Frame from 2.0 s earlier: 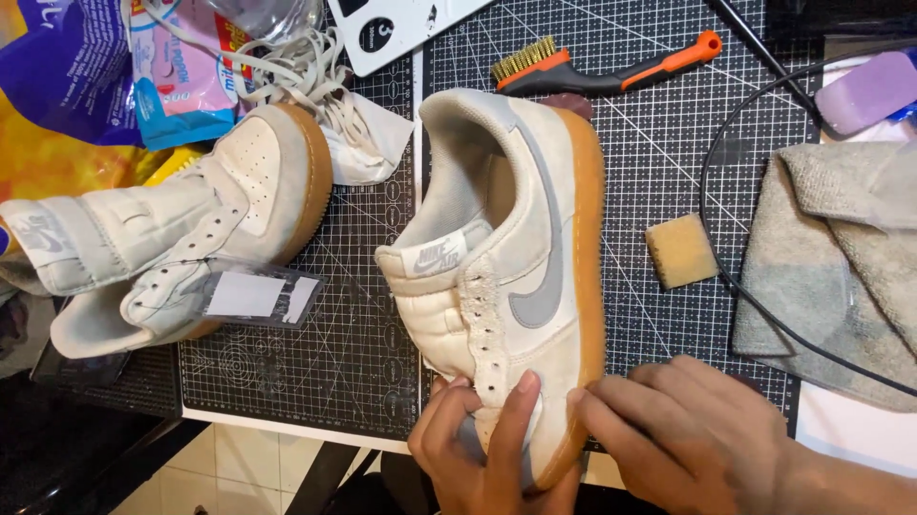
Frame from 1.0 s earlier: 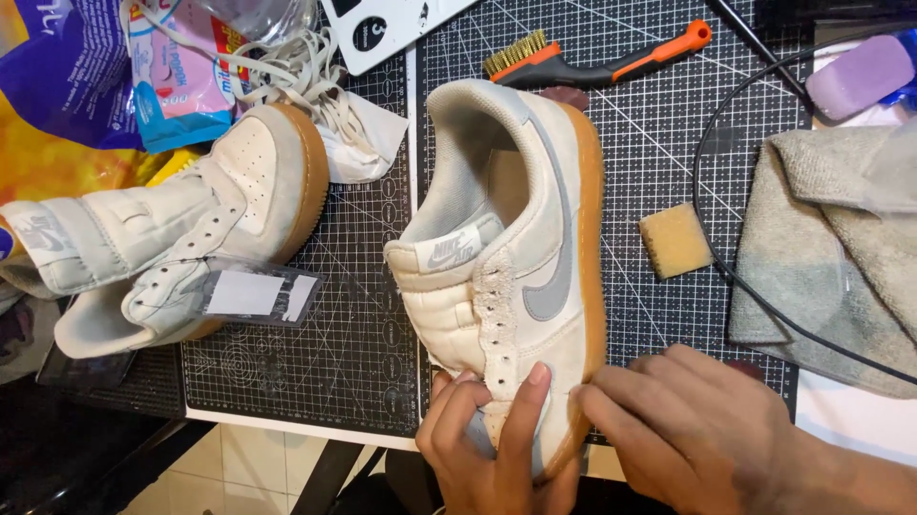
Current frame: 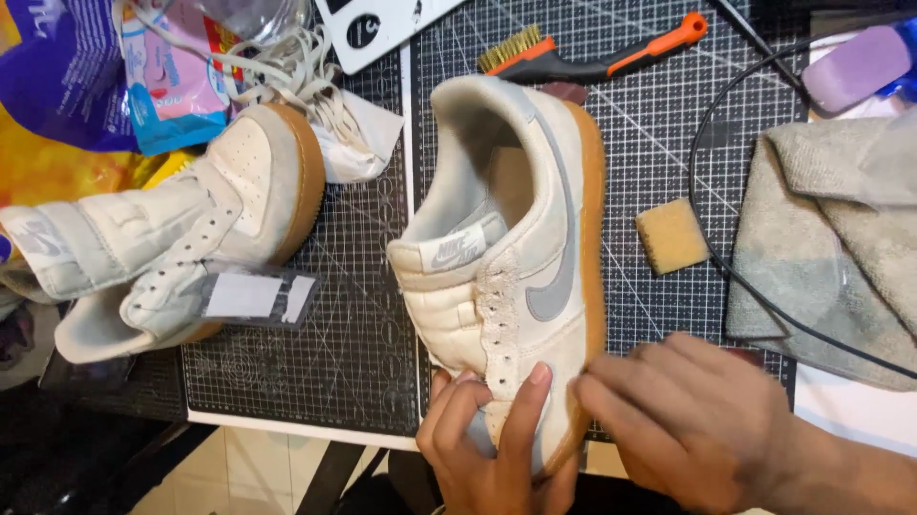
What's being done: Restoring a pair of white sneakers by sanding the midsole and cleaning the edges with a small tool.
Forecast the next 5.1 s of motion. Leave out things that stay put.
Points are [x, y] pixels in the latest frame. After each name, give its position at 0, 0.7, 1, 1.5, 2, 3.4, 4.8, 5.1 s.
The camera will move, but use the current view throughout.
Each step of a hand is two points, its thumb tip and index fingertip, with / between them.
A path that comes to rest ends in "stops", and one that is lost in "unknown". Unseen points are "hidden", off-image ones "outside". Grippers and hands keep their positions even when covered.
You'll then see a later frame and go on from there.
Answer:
left hand: [569, 425]/[542, 374] [568, 414]/[541, 375] [572, 419]/[539, 374] [555, 414]/[536, 374] [561, 415]/[529, 374] [556, 421]/[534, 376] [553, 408]/[530, 378] [553, 410]/[530, 377]
right hand: [618, 425]/[585, 381] [620, 413]/[597, 383] [611, 419]/[591, 384] [614, 401]/[591, 378] [620, 401]/[589, 382] [602, 432]/[580, 398] [611, 429]/[591, 391] [614, 418]/[592, 390]

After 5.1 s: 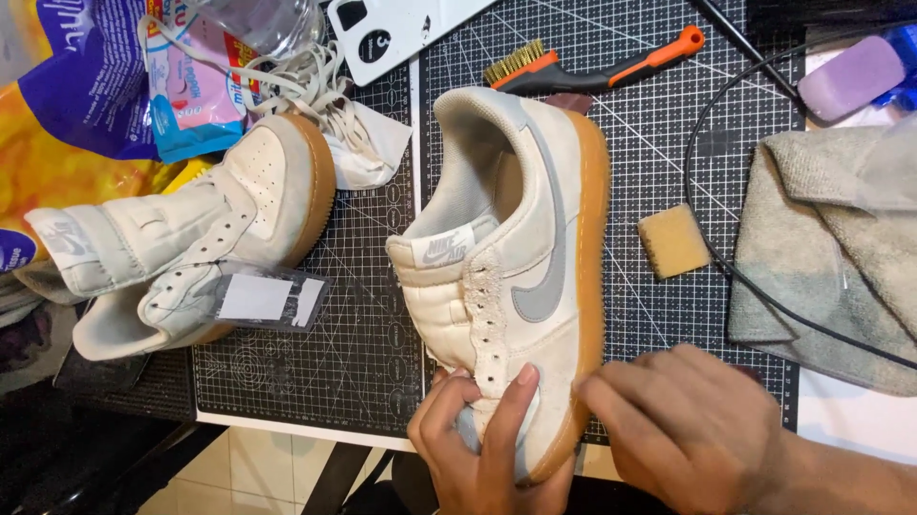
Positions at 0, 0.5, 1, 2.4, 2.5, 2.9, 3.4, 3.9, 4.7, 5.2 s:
right hand: [614, 413]/[592, 386] [612, 407]/[595, 383] [612, 412]/[592, 382] [603, 442]/[585, 399] [599, 440]/[579, 407] [601, 426]/[584, 396] [612, 420]/[589, 392] [600, 437]/[579, 395] [606, 441]/[586, 394] [610, 430]/[590, 387]

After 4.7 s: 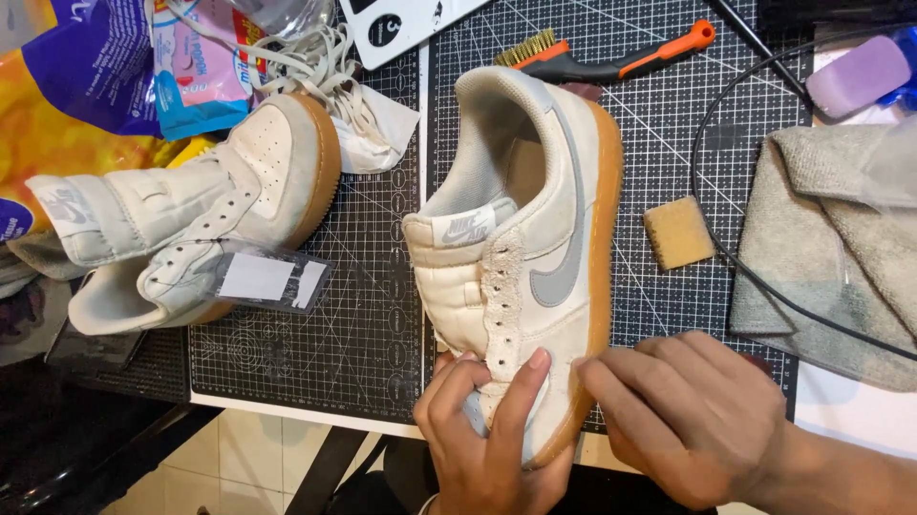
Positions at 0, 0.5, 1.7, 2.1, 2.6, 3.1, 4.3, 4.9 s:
white sneaker with grey swoosh and gum sole: [519, 267] [517, 265] [464, 220] [466, 223] [460, 232] [458, 237] [521, 222] [533, 212]
purple sanding sponge: [858, 76] [858, 76] [858, 76] [858, 76] [858, 76] [858, 76] hidden [579, 334]
tan crepe rubber block: [679, 232] [679, 232] [679, 232] [679, 232] [679, 232] [661, 228] [644, 229] [644, 229]
left hand: [559, 393]/[537, 356] [559, 392]/[536, 358] [547, 422]/[479, 311] [519, 374]/[478, 315] [552, 388]/[473, 324] [541, 399]/[460, 339] [537, 384]/[518, 348] [560, 357]/[548, 326]
right hand: [606, 416]/[587, 371] [610, 406]/[591, 364] [528, 455]/[524, 364] [582, 340]/[571, 263] [586, 325]/[579, 263] [624, 258]/[655, 191] unknown

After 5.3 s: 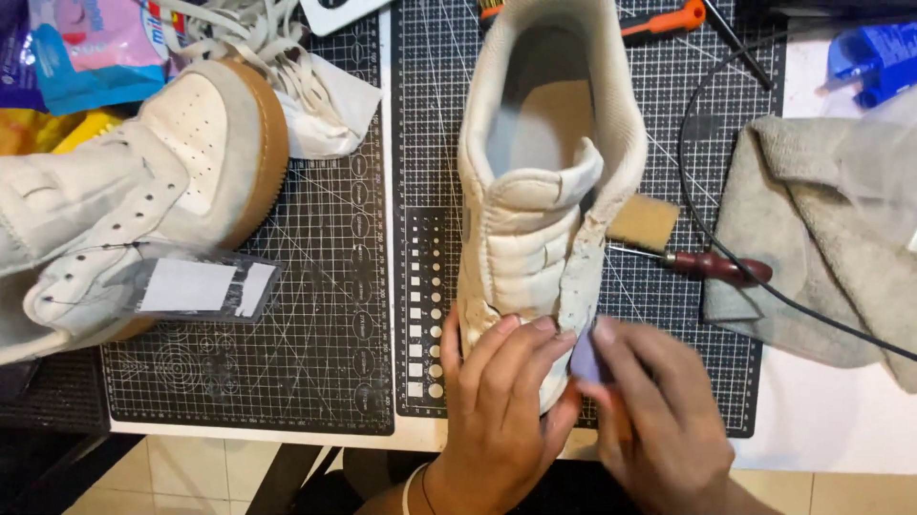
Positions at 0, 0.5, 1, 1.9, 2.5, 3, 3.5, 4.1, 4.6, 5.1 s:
white sneaker with grey swoosh and gum sole: [542, 207] [540, 209] [539, 205] [549, 214] [545, 206] [544, 209] [549, 239] [557, 256] [553, 236] [538, 251]
purple sanding sponge: [590, 355] [591, 369] [584, 357] [575, 402] [557, 388] [591, 388] [660, 363] [649, 337] [613, 485] [589, 486]
left hand: [577, 368]/[564, 332] [578, 373]/[561, 332] [564, 374]/[562, 330] [581, 389]/[561, 335] [566, 381]/[559, 334] [578, 383]/[563, 334] [598, 401]/[575, 355] [593, 404]/[577, 363] [586, 399]/[574, 361] [588, 421]/[571, 356]
right hand: [594, 374]/[607, 326] [598, 376]/[607, 329] [586, 379]/[598, 340] [589, 396]/[599, 346] [577, 396]/[589, 350] [593, 385]/[613, 341] [642, 368]/[644, 323] [647, 341]/[636, 322] [598, 446]/[611, 409] [588, 443]/[598, 406]

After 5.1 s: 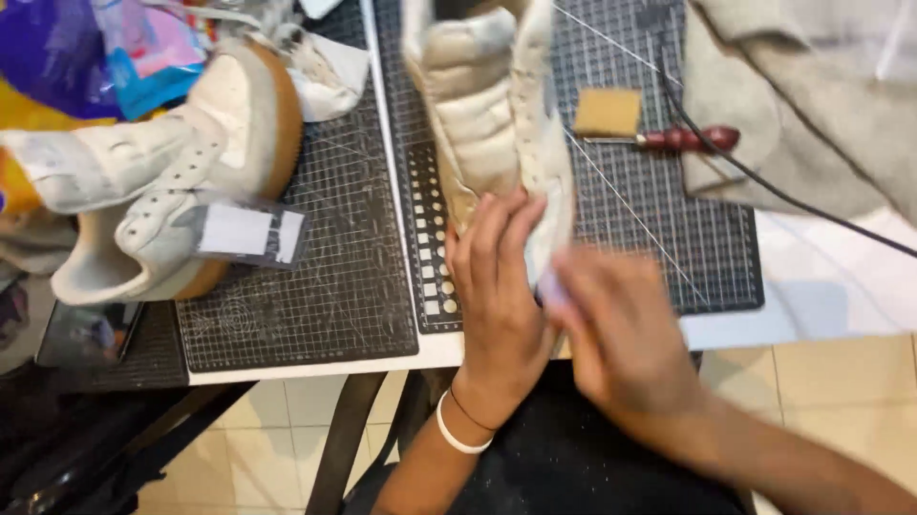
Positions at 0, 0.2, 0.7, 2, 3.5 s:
white sneaker with grey swoosh and gum sole: [490, 107] [486, 111] [492, 112] [459, 141] [535, 120]
purple sanding sponge: [556, 292] [575, 211] [562, 273] [503, 283] [771, 287]
left hand: [563, 261]/[537, 202] [574, 250]/[538, 200] [547, 292]/[535, 206] [519, 254]/[516, 199] [604, 298]/[622, 209]
right hand: [567, 284]/[566, 241] [579, 238]/[579, 202] [555, 291]/[568, 243] [521, 306]/[508, 276] [751, 307]/[780, 253]

